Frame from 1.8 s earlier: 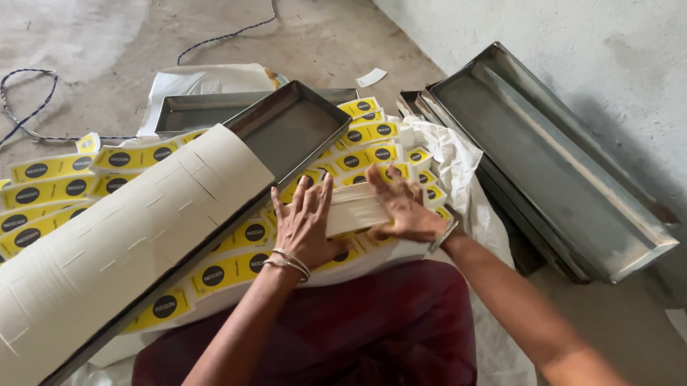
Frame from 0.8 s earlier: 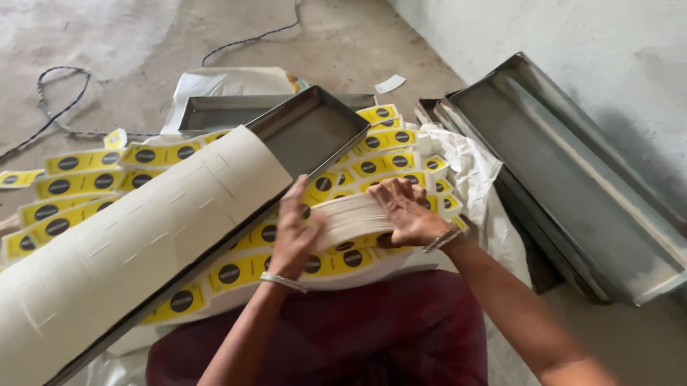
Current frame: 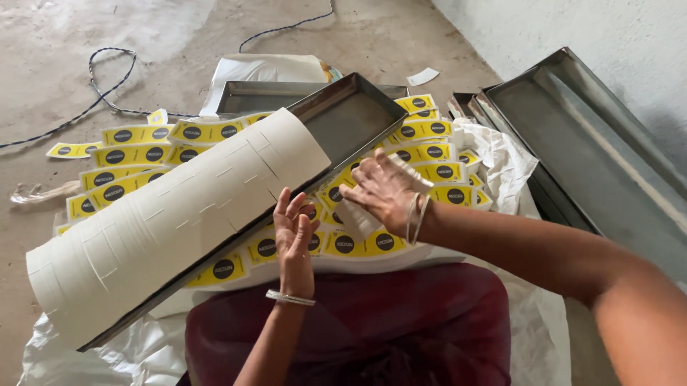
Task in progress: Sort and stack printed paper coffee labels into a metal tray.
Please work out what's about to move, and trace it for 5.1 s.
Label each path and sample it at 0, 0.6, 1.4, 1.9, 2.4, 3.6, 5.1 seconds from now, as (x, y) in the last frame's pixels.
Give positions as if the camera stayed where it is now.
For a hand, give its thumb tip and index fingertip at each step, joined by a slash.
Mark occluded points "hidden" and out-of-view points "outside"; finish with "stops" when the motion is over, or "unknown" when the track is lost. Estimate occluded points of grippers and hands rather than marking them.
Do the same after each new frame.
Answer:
stack of printed paper coffee labels: (378, 198) (376, 202) (393, 204) (398, 186) (341, 106) (327, 124) (322, 131)
left hand: (303, 215)/(286, 188) (387, 236)/(331, 160) (294, 178)/(284, 137) (335, 138)/(338, 113) (319, 166)/(318, 146) (338, 168)/(340, 131) (343, 176)/(346, 148)
right hand: (383, 200)/(340, 176) (403, 230)/(382, 182) (412, 222)/(386, 175) (424, 208)/(395, 164) (338, 121)/(358, 88) (346, 168)/(342, 123) (360, 139)/(341, 133)

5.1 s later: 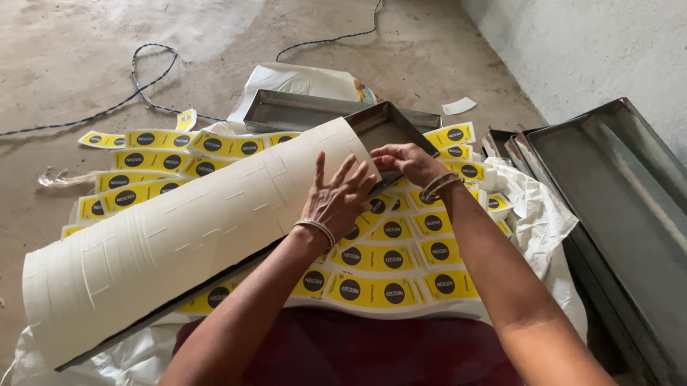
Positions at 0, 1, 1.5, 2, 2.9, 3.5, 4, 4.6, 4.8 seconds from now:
stack of printed paper coffee labels: (352, 153) (351, 155) (351, 154) (354, 157) (349, 154) (348, 147) (407, 222) (409, 235) (398, 231)
left hand: (367, 205)/(375, 176) (314, 131)/(311, 132) (310, 149)/(311, 134) (319, 174)/(324, 154) (320, 171)/(324, 152) (317, 170)/(324, 151) (350, 178)/(347, 142) (407, 276)/(372, 184) (414, 272)/(368, 191)
right hand: (390, 166)/(371, 156) (367, 125)/(351, 133) (338, 146)/(360, 122) (339, 163)/(364, 127) (333, 162)/(366, 118) (335, 164)/(364, 110) (418, 256)/(404, 187) (421, 264)/(399, 191) (416, 259)/(382, 197)

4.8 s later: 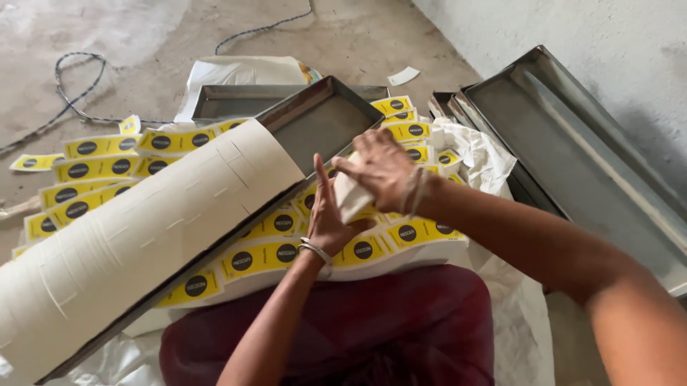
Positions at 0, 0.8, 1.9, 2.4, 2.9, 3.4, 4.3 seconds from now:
stack of printed paper coffee labels: (354, 191) (356, 198) (348, 204) (371, 200) (366, 204) (364, 202) (313, 127)
left hand: (376, 227)/(319, 156) (349, 234)/(329, 153) (351, 252)/(307, 171) (359, 240)/(325, 157) (355, 244)/(338, 169) (354, 242)/(336, 166) (241, 157)/(234, 133)
right hand: (376, 215)/(335, 161) (380, 233)/(365, 177) (360, 233)/(324, 167) (398, 233)/(370, 167) (441, 192)/(441, 163) (370, 213)/(387, 151) (315, 146)/(341, 105)

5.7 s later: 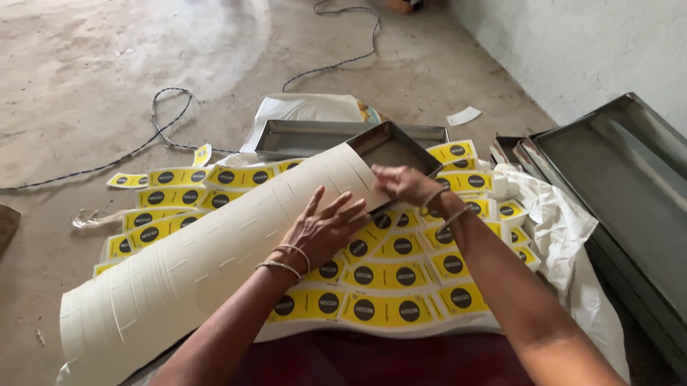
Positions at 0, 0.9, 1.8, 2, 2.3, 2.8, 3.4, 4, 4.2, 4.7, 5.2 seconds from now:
stack of printed paper coffee labels: (357, 177) (354, 171) (341, 178) (337, 182) (352, 182) stops
left hand: (353, 241)/(368, 216) (322, 170)/(324, 158) (321, 149)/(327, 138) (323, 156)/(331, 134) (351, 168)/(359, 154) (560, 228)/(567, 225) (542, 253)/(542, 244) (521, 267)/(521, 263) (530, 268)/(535, 260) (522, 264)/(530, 266) (526, 267)/(541, 271)
right hand: (381, 184)/(373, 163) (353, 171)/(362, 155) (352, 162)/(354, 160) (345, 170)/(343, 163) (410, 170)/(413, 146) (514, 273)/(527, 266) (518, 266)/(527, 273) (510, 279)/(522, 276) (517, 278)/(528, 281) (526, 284)/(532, 283) (530, 275)/(537, 272)

